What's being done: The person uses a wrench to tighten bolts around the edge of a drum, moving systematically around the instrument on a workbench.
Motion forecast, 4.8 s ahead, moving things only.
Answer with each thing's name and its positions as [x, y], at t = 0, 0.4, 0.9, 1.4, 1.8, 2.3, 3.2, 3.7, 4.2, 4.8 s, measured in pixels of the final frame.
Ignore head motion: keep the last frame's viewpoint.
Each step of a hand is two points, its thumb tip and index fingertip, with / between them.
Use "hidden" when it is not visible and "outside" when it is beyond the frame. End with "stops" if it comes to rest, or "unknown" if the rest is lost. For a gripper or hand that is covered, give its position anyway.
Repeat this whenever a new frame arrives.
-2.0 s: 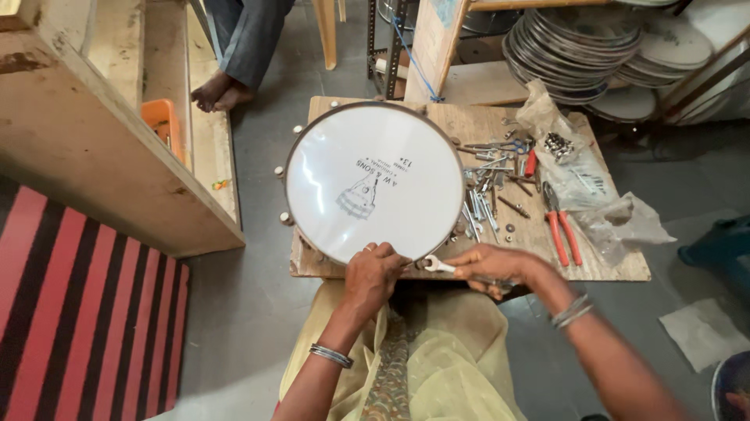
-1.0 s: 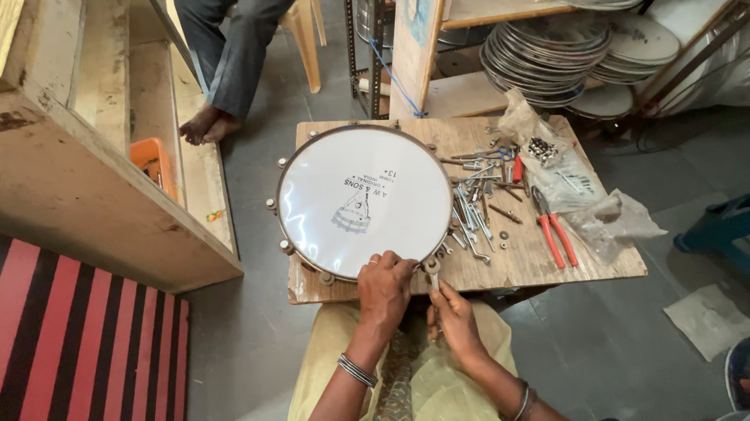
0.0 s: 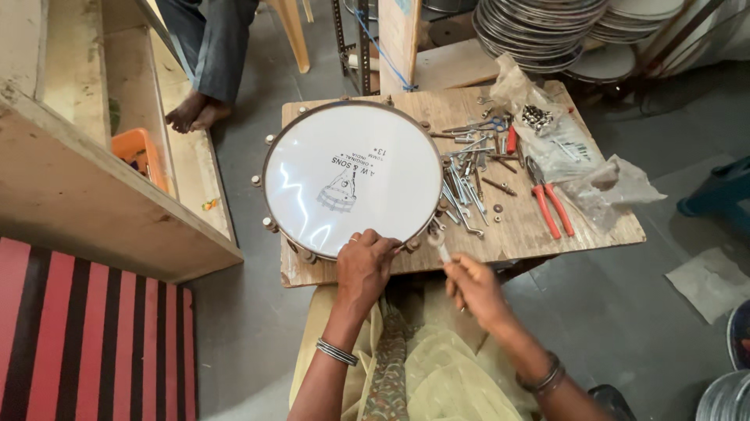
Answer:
silver open-end wrench: [449, 267] [420, 278] [449, 254] [455, 240] [439, 279] [427, 278] [447, 260] [453, 235] [432, 270] [452, 256]
left hand: [397, 249]/[397, 245] [394, 249]/[394, 244] [400, 247]/[402, 241] [399, 247]/[402, 241] [400, 246]/[400, 241] [398, 244]/[400, 237] [401, 243]/[403, 237] [401, 241]/[408, 233] [399, 242]/[404, 234] [393, 252]/[399, 246]
right hand: [447, 265]/[441, 264] [416, 277]/[408, 275] [444, 252]/[435, 240] [446, 244]/[441, 237] [438, 278]/[429, 277] [425, 276]/[417, 271] [442, 254]/[436, 240] [445, 240]/[441, 227] [428, 265]/[419, 257] [443, 251]/[432, 240]

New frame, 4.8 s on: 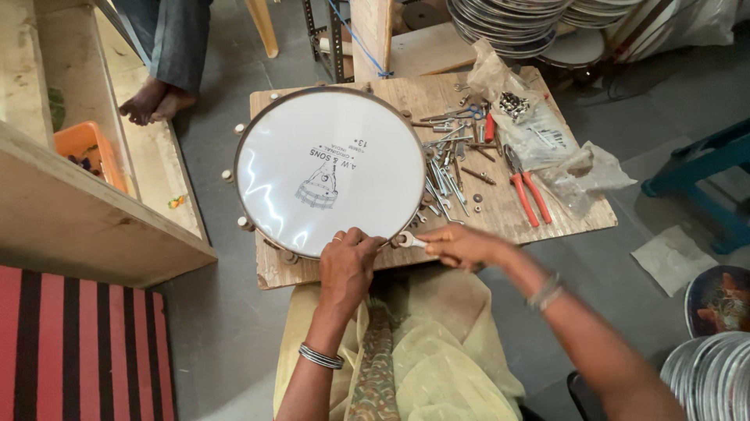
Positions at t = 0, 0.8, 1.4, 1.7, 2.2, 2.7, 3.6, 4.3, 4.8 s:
silver open-end wrench: [436, 248] [423, 265] [426, 255] [439, 229] [427, 256] [424, 244] [420, 236] [442, 283] [418, 266]
right hand: [427, 244]/[415, 232] [418, 261]/[410, 252] [421, 251]/[413, 235] [427, 237]/[421, 226] [422, 252]/[412, 256] [407, 245]/[409, 240] [401, 237]/[405, 232] [446, 290]/[433, 287] [422, 275]/[418, 255]

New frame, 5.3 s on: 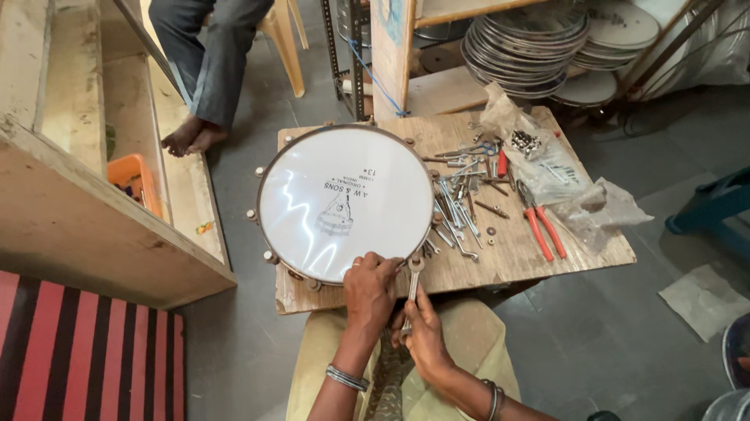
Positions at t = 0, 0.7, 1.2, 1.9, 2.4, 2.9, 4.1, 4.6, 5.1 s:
silver open-end wrench: [412, 294] [445, 266] [430, 293] [416, 292] [424, 291] [446, 259] [462, 274] [466, 292] [462, 293]
left hand: [396, 270]/[400, 261] [384, 274]/[389, 268] [392, 267]/[399, 259] [391, 264]/[396, 257] [390, 265]/[396, 258] [392, 270]/[398, 262] [417, 251]/[416, 246] [412, 254]/[416, 250] [414, 256]/[415, 243]
right hand: [410, 303]/[415, 283] [447, 272]/[435, 263] [434, 303]/[426, 287] [416, 301]/[409, 288] [425, 297]/[418, 297] [454, 263]/[443, 259] [470, 284]/[460, 272] [469, 297]/[459, 289] [466, 297]/[457, 291]

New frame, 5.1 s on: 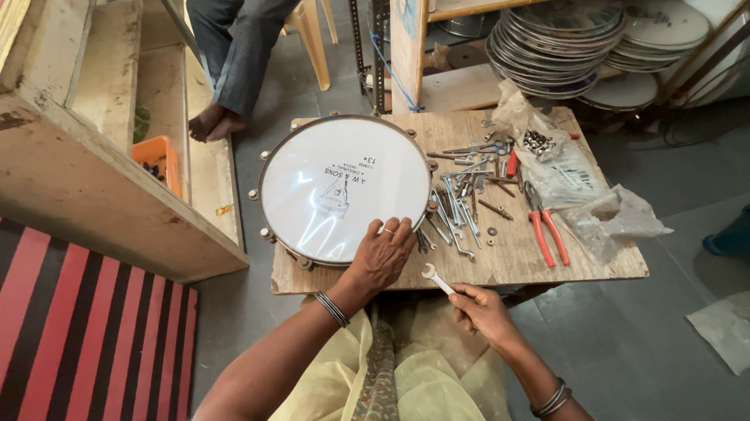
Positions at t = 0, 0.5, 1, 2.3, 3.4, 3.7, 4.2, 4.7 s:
silver open-end wrench: [452, 292] [433, 284] [407, 281] [433, 271] [442, 257] [438, 247] [421, 284] [408, 284]
left hand: [402, 249]/[405, 236] [378, 259]/[371, 253] [376, 260]/[370, 257] [383, 254]/[378, 252] [377, 261]/[370, 261] stops
right hand: [455, 296]/[448, 290] [434, 291]/[428, 282] [404, 286]/[400, 273] [433, 275]/[427, 267] [441, 262]/[433, 253] [439, 252]/[431, 242] [423, 289]/[416, 286] [407, 286]/[399, 279]

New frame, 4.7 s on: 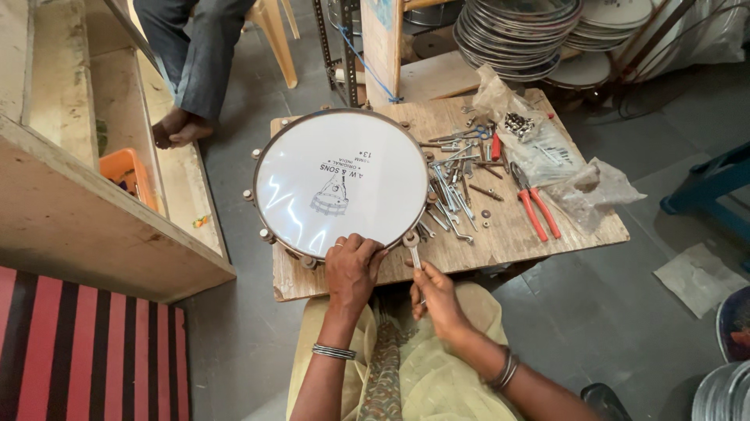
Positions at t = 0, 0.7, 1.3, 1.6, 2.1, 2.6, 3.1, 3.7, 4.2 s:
silver open-end wrench: [417, 269] [433, 244] [423, 229] [421, 226] [424, 231] [417, 229] stops
right hand: [417, 271]/[407, 265] [431, 250]/[434, 255] [405, 234]/[414, 232] [405, 233]/[416, 231] [414, 238]/[423, 230] [407, 236]/[414, 224] stops

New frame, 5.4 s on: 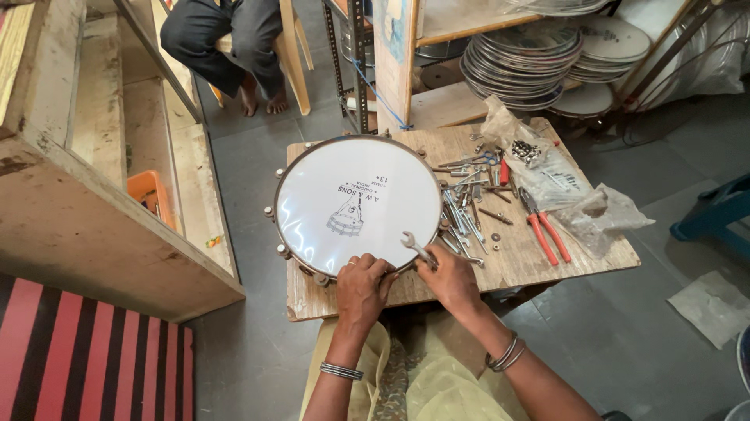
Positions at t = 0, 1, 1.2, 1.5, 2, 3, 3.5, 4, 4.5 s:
silver open-end wrench: [425, 255] [427, 258] [429, 256] [429, 258] [425, 257] [420, 271] [472, 285] [444, 306] [423, 304]
left hand: [395, 275]/[389, 270] [395, 274]/[387, 271] [395, 274]/[388, 271] [395, 274]/[387, 270] [393, 275]/[386, 271] [374, 284]/[368, 279] [380, 281]/[373, 270] [401, 274]/[403, 267] [399, 276]/[399, 269]
right hand: [417, 261]/[423, 251] [421, 264]/[424, 247] [417, 264]/[425, 253] [417, 263]/[424, 250] [414, 265]/[421, 252] [411, 276]/[414, 259] [472, 279]/[462, 279] [441, 302]/[432, 293] [419, 299]/[412, 285]

